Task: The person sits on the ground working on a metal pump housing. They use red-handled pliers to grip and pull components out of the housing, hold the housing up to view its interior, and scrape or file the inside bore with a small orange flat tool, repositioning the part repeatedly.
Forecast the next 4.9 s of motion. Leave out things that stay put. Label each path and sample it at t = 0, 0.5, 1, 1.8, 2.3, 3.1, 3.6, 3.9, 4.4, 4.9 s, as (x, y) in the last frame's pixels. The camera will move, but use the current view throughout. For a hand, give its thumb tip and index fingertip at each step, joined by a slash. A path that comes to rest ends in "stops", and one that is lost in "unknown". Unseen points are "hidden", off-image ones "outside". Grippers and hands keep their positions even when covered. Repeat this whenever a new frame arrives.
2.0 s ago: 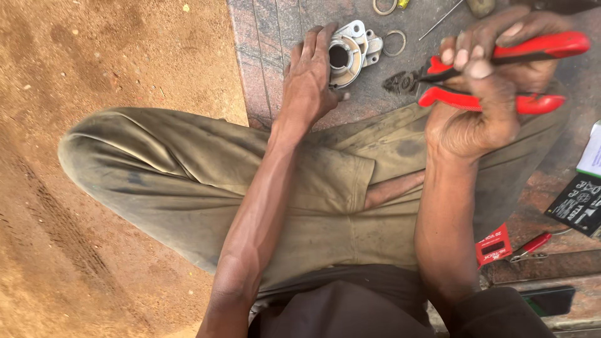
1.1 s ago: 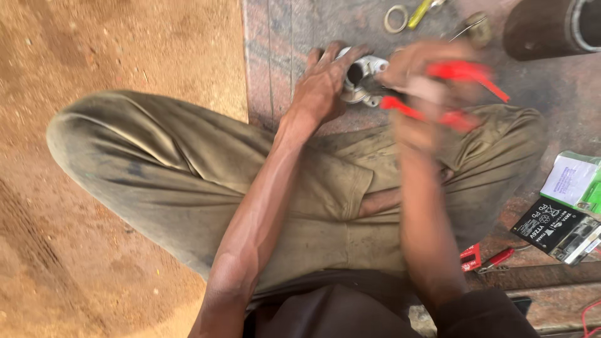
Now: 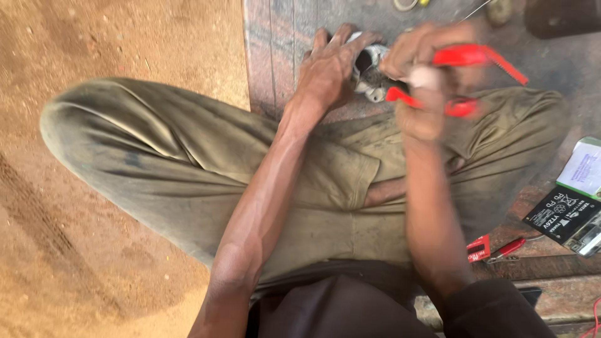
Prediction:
silver metal pump housing: (369, 68) (370, 69) (372, 70) (375, 86) (371, 86) (375, 91) (377, 93) (380, 95) (374, 98) (376, 98)
red-handled pliers: (423, 83) (429, 74) (456, 84) (461, 105) (428, 95) (445, 117) (450, 109) (449, 103) (418, 99) (434, 101)
left hand: (351, 64)/(382, 35) (346, 68)/(379, 36) (359, 68)/(382, 33) (359, 79)/(387, 55) (356, 78)/(383, 55) (361, 97)/(384, 57) (359, 86)/(388, 61) (360, 89)/(393, 61) (354, 103)/(389, 63) (357, 97)/(388, 63)
right hand: (479, 48)/(464, 46) (441, 65)/(445, 47) (442, 81)/(446, 56) (488, 108)/(469, 84) (441, 100)/(444, 71) (439, 126)/(431, 93) (436, 116)/(450, 88) (428, 102)/(435, 79) (427, 98)/(429, 80) (429, 95)/(424, 88)

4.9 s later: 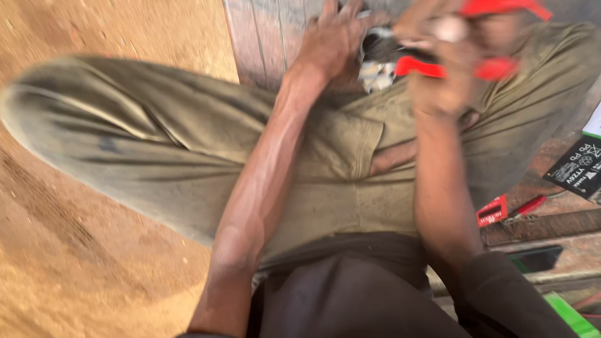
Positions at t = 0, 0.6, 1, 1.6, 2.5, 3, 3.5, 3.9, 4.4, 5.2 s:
silver metal pump housing: (377, 58) (373, 56) (367, 54) (372, 54) (367, 54) (368, 53) (368, 52) (375, 51) (377, 58) (349, 68)
red-handled pliers: (441, 49) (441, 54) (434, 59) (455, 66) (422, 56) (433, 57) (439, 61) (492, 88) (481, 105) (457, 79)
left hand: (356, 60)/(388, 17) (345, 65)/(385, 20) (341, 58)/(378, 23) (347, 55)/(385, 15) (349, 45)/(378, 13) (347, 50)/(369, 17) (348, 43)/(376, 11) (351, 63)/(389, 27) (366, 74)/(394, 35) (337, 101)/(335, 17)
right hand: (436, 41)/(429, 35) (440, 52)/(439, 40) (436, 57)/(436, 37) (454, 62)/(448, 43) (430, 53)/(429, 42) (419, 46)/(417, 35) (423, 43)/(425, 33) (496, 84)/(507, 66) (498, 107)/(520, 82) (466, 72)/(503, 47)

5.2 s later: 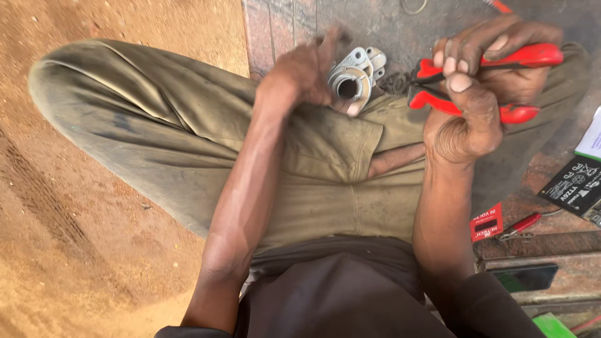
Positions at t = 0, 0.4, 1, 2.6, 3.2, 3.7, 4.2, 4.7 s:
silver metal pump housing: (354, 80) (354, 98) (360, 97) (353, 96) (339, 61) (329, 40) (329, 20) outside
red-handled pliers: (455, 86) (421, 100) (422, 114) (418, 102) (507, 57) (412, 71) (442, 69) (442, 69)
left hand: (341, 110)/(344, 33) (355, 71)/(352, 53) (356, 75)/(354, 52) (352, 71)/(346, 53) (329, 33)/(327, 19) (307, 20)/outside (331, 32)/outside (322, 7)/outside
right hand: (464, 79)/(498, 58) (445, 112)/(469, 93) (432, 125)/(450, 103) (388, 111)/(385, 81) (482, 61)/(491, 47) (367, 80)/(375, 46) (347, 57)/(358, 12) (433, 1)/outside

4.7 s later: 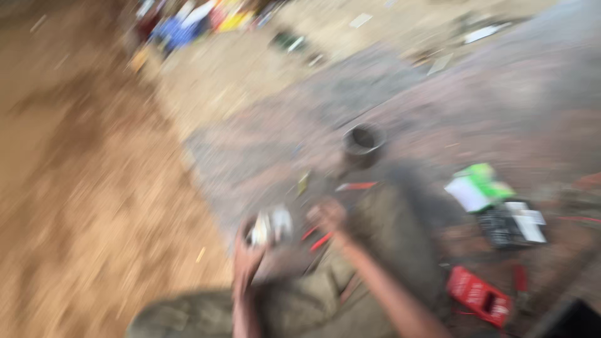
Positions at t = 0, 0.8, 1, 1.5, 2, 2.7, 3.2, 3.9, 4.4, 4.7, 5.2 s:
silver metal pump housing: (269, 227) (243, 231) (245, 240) (271, 247) (295, 250) (261, 232) (275, 244) (260, 227) (249, 241) (260, 246) (275, 243)
red-handled pliers: (319, 235) (309, 239) (312, 239) (307, 226) (316, 242) (332, 270) (282, 298) (315, 276) (289, 242) stops
thin metal ring: (302, 208) (302, 208) (302, 208) (302, 208) (302, 208) (302, 208) (302, 208) (302, 208) (302, 208) (308, 211) (305, 234)
left hand: (272, 239)/(255, 220) (201, 255)/(235, 210) (200, 260)/(238, 213) (226, 249)/(257, 210) (262, 257)/(286, 222) (218, 233)/(244, 210) (243, 229)/(279, 220) (228, 229)/(244, 213) (273, 243)/(234, 229) (282, 254)/(248, 233) (298, 252)/(264, 232)
right hand: (321, 206)/(319, 201) (312, 270)/(314, 261) (312, 267)/(312, 256) (301, 244)/(300, 238) (300, 230)/(289, 231) (370, 284)/(344, 255) (329, 304)/(298, 294) (345, 299)/(342, 267) (321, 248)/(316, 223) (318, 218)/(312, 205) (370, 200)/(365, 184)

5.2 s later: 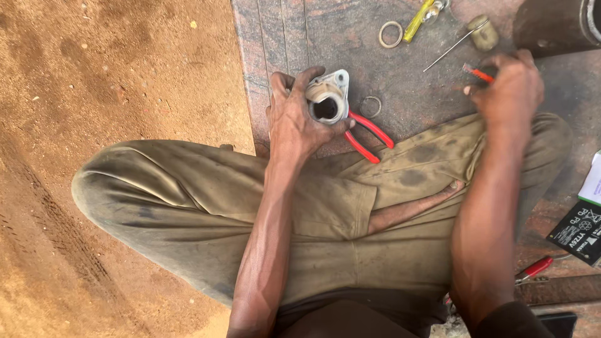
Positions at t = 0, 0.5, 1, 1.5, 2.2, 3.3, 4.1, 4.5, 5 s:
silver metal pump housing: (325, 98) (325, 119) (338, 161) (339, 165) (353, 169) (344, 156) stops
orange flat hacksaw blade: (483, 75) (462, 97) (392, 178) (367, 183) (409, 188) (368, 187) (363, 186) (382, 182) (378, 185)
left hand: (350, 128)/(317, 70) (345, 139)/(316, 84) (344, 181)/(340, 130) (338, 206)/(343, 130) (346, 212)/(377, 146) (341, 202)/(357, 122) (343, 199)/(346, 113) stops
right hand: (474, 90)/(492, 62) (474, 84)/(483, 74) (403, 175)/(415, 167) (380, 188)/(375, 182) (427, 206)/(430, 196) (376, 221)/(375, 199) (360, 213)/(363, 195) (385, 209)/(387, 188) (382, 206)/(378, 187)

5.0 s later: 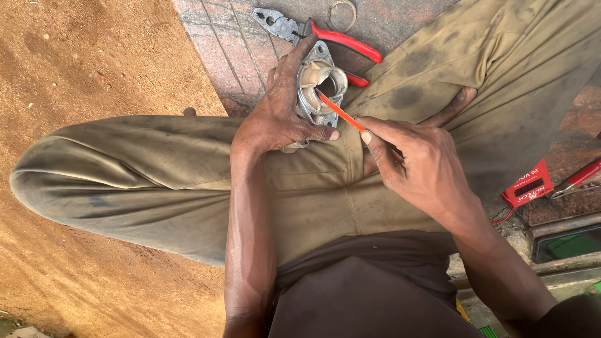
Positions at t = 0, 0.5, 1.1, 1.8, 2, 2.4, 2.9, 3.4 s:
silver metal pump housing: (320, 88) (321, 89) (293, 68) (304, 84) (305, 85) (320, 84) (297, 78) (338, 129)
orange flat hacksaw blade: (347, 117) (415, 103) (383, 160) (342, 135) (337, 150) (345, 138) (343, 163) (390, 182)
left hand: (332, 141)/(309, 38) (327, 151)/(316, 42) (333, 109)/outside (336, 106)/(311, 94) (333, 108)/(325, 95) (334, 111)/(332, 84) (329, 106)/(268, 47) (362, 158)/(311, 84)
right hand: (368, 141)/(361, 119) (421, 172)/(424, 119) (391, 146)/(379, 142) (375, 168)/(357, 136) (365, 174)/(345, 136) (352, 148)/(351, 133) (362, 186)/(355, 166) (396, 197)/(397, 170)

